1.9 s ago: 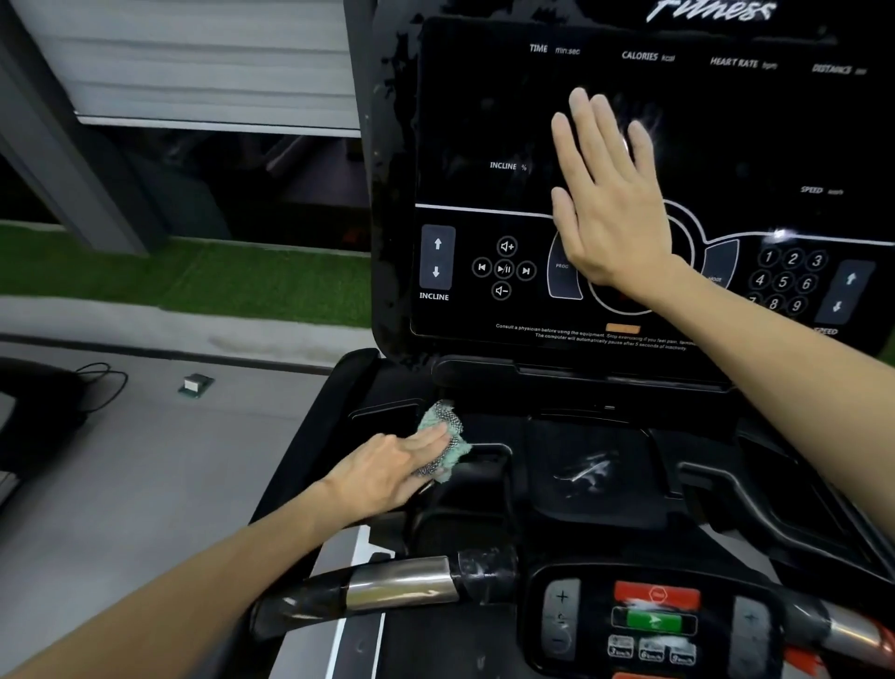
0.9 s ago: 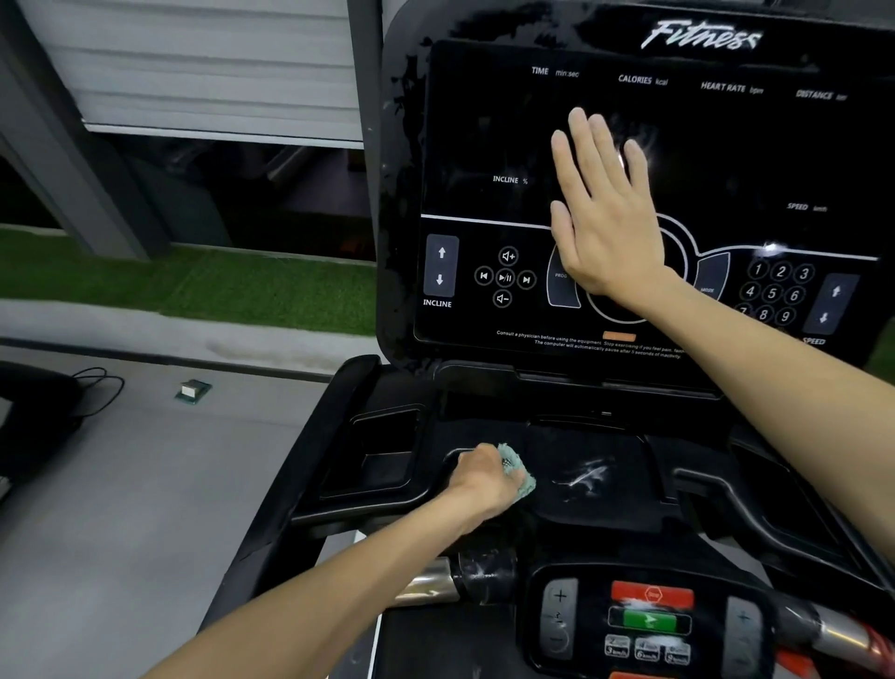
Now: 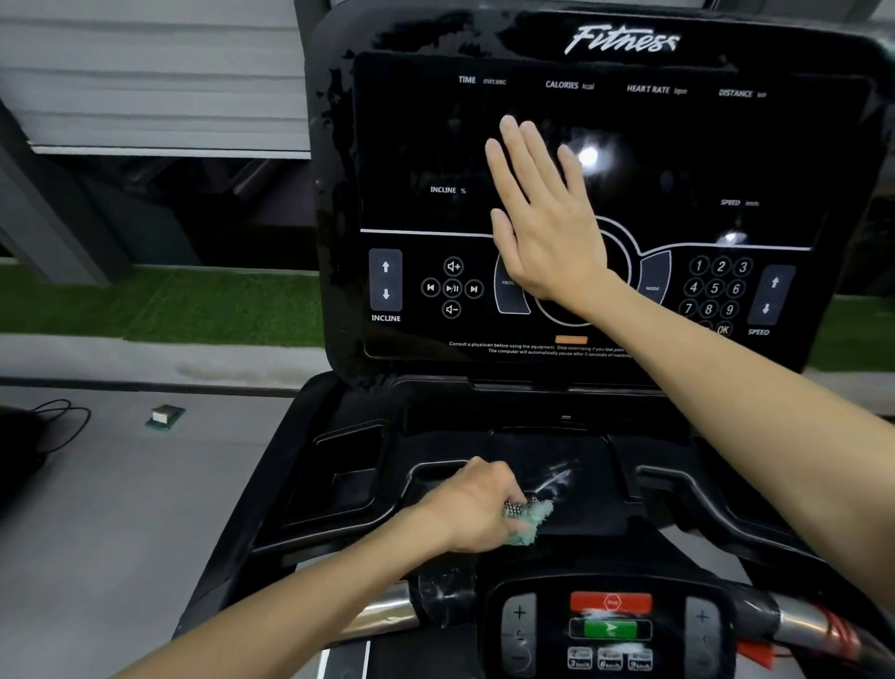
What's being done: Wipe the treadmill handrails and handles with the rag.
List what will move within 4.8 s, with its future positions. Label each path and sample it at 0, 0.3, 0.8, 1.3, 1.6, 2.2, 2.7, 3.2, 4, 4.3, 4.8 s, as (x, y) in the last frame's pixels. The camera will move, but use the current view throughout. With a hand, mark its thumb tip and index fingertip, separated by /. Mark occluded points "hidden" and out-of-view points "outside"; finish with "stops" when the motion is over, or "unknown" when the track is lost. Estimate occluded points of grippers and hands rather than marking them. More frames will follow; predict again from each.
green and black rag: (527, 519) (525, 502) (551, 426) (589, 385) (582, 380) (530, 451) (522, 461) (510, 463) (512, 495) (562, 497) (573, 499)
left hand: (523, 522)/(512, 503) (508, 520)/(529, 510) (555, 428)/(552, 398) (602, 371)/(618, 343) (574, 355)/(578, 328) (531, 294)/(539, 233) (519, 294)/(527, 239) stops
right hand: (501, 206)/(500, 139) (502, 207)/(500, 141) (550, 282)/(520, 263) (598, 375)/(564, 344) (584, 380)/(559, 354) (544, 450)/(523, 420) (518, 479)/(502, 448) (513, 478)/(493, 436) (529, 522)/(494, 497) (586, 515)/(547, 496) (594, 522)/(556, 503)

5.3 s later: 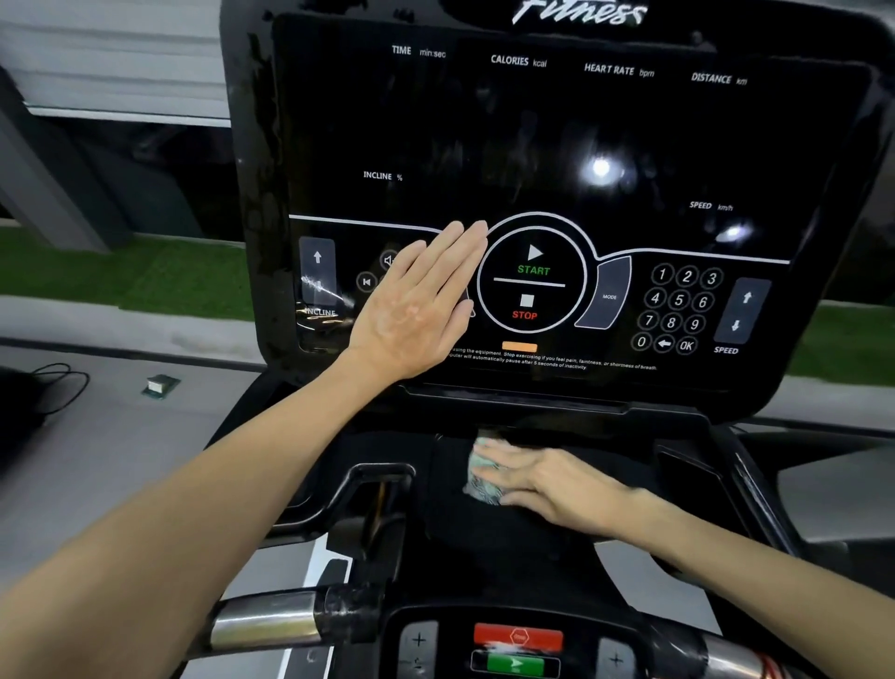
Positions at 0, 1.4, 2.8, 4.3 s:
green and black rag: (484, 472) (485, 475) (444, 508) (488, 522)
left hand: (464, 293)/(473, 231) (463, 295)/(489, 251) stops
right hand: (500, 491)/(471, 461) (493, 487)/(466, 459) (456, 529)/(428, 503) (499, 544)/(475, 524)

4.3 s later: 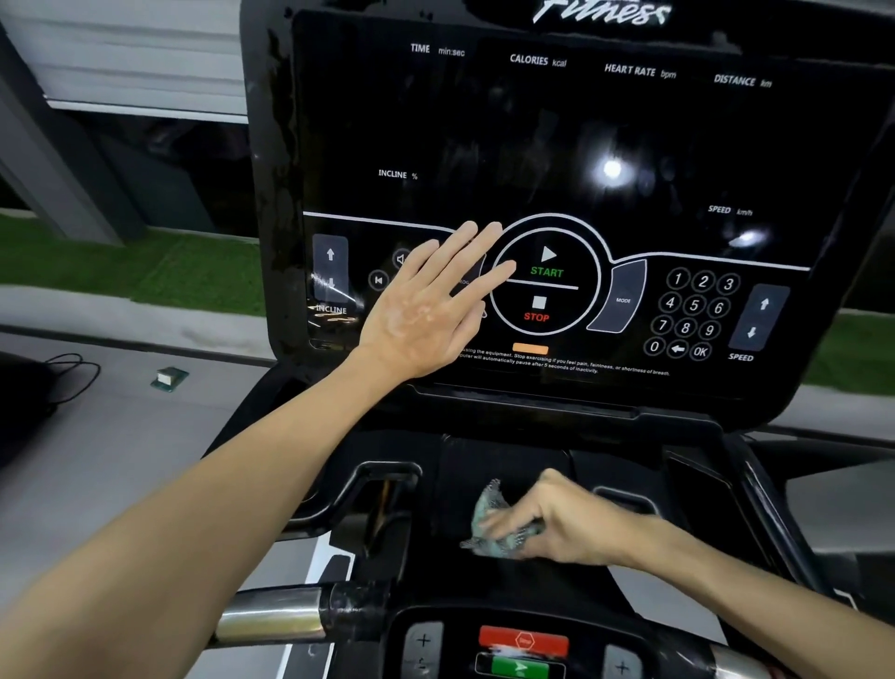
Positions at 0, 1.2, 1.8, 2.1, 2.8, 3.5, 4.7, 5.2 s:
green and black rag: (495, 524) (551, 525) (543, 450) (601, 407) (751, 445) (636, 503) (524, 523) (580, 490)
left hand: (475, 296)/(502, 252) (475, 295)/(501, 252) (484, 302)/(508, 259) (594, 386)/(622, 347) (751, 417)/(761, 408) (641, 372)/(661, 322) (630, 373)/(650, 329) (630, 372)/(648, 329)
right hand: (505, 547)/(481, 525) (569, 538)/(537, 534) (551, 463)/(534, 429) (622, 397)/(587, 380) (795, 450)/(747, 397) (642, 507)/(635, 475) (535, 524)/(504, 502) (630, 536)/(597, 505)

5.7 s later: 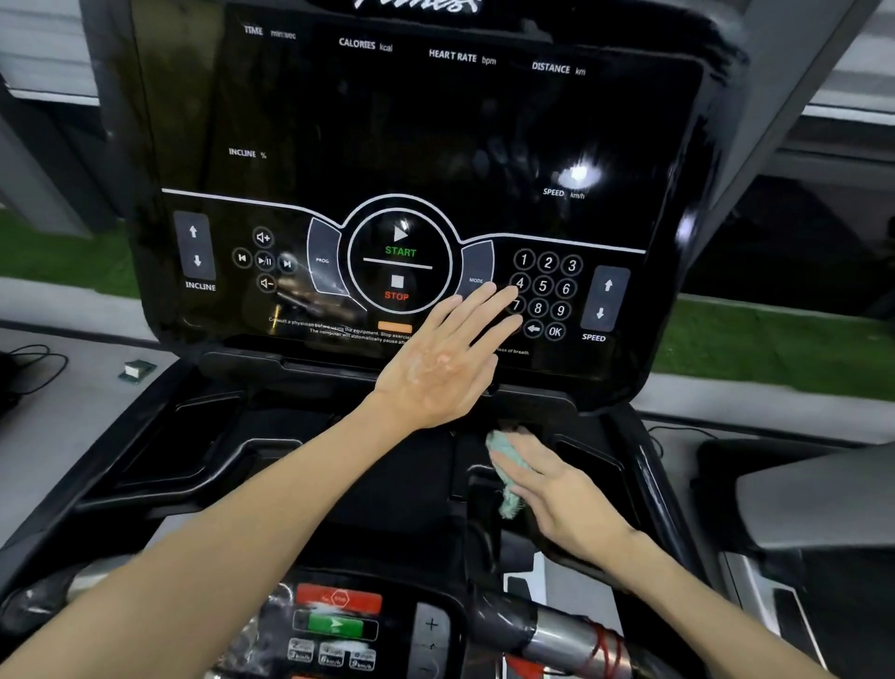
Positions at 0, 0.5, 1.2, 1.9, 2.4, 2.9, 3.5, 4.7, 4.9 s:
green and black rag: (506, 469) (485, 464) (537, 491) (517, 492) (507, 479) (526, 488) (553, 529) (567, 544) (585, 553)
left hand: (487, 350)/(508, 308) (487, 351)/(507, 310) (536, 353)/(558, 302) (529, 361)/(556, 307) (529, 362)/(557, 306) (528, 360)/(555, 305) (578, 379)/(601, 321) (568, 378)/(594, 322) (566, 376)/(596, 322)
right hand: (514, 481)/(492, 449) (509, 470)/(468, 437) (544, 501)/(528, 457) (528, 496)/(508, 449) (518, 516)/(503, 461) (530, 500)/(522, 447) (552, 546)/(535, 487) (571, 565)/(556, 505) (594, 578)/(578, 519)

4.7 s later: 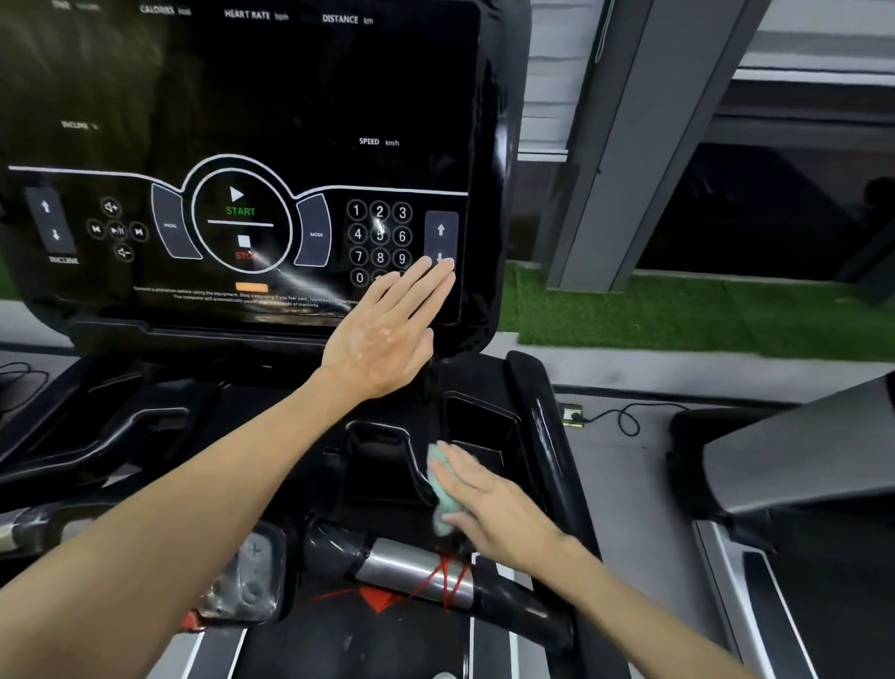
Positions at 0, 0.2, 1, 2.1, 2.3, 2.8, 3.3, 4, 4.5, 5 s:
green and black rag: (443, 489) (462, 496) (486, 503) (454, 412) (449, 397) (468, 395) (477, 382) (498, 412) (493, 389) (483, 367)
left hand: (421, 325)/(441, 269) (418, 323)/(442, 269) (420, 324)/(442, 270) (419, 324)/(443, 269) (420, 323)/(442, 268) (417, 324)/(443, 268) (421, 326)/(442, 269) (419, 323)/(442, 268) (512, 243)/(525, 174) (506, 245)/(517, 173)
right hand: (446, 508)/(434, 453) (473, 520)/(453, 464) (525, 527)/(479, 465) (448, 366)/(440, 361) (459, 402)/(439, 369) (477, 395)/(465, 359) (494, 386)/(477, 354) (513, 407)/(492, 369) (507, 399)/(489, 355) (501, 372)/(480, 347)

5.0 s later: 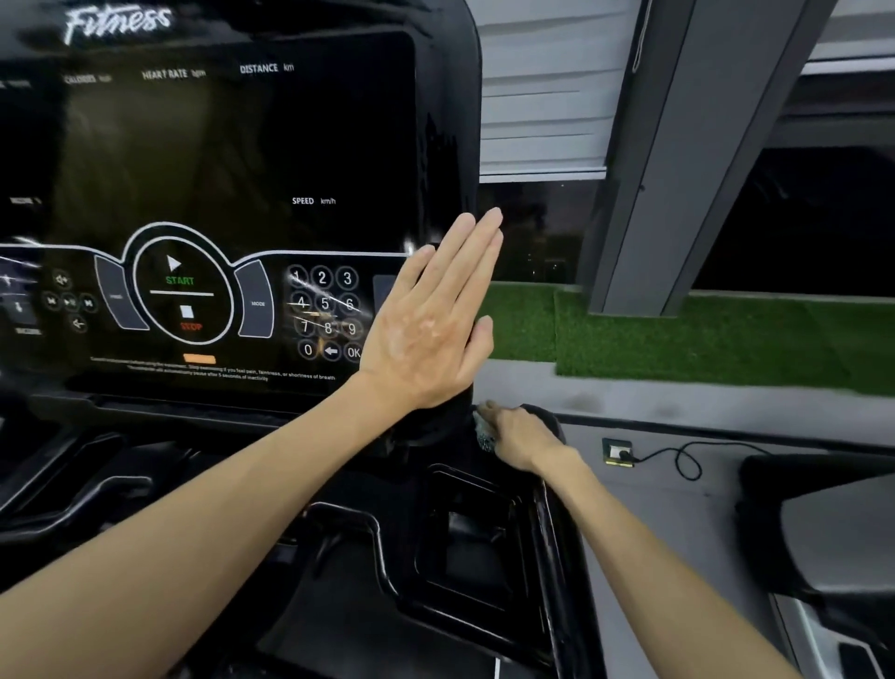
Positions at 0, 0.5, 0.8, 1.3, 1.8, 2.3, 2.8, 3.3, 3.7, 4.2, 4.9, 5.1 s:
green and black rag: (484, 428) (474, 417) (431, 468) (442, 483) (444, 483) (439, 498) (437, 499) (496, 601) (495, 600) (536, 524) (509, 434) (520, 494)
right hand: (503, 435)/(482, 403) (486, 416)/(479, 407) (452, 459)/(431, 432) (458, 517)/(434, 462) (467, 517)/(447, 454) (456, 516)/(439, 465) (439, 507)/(417, 507) (519, 594)/(481, 581) (525, 594)/(494, 598) (523, 543)/(546, 490) (518, 433)/(517, 423) (527, 505)/(520, 459)

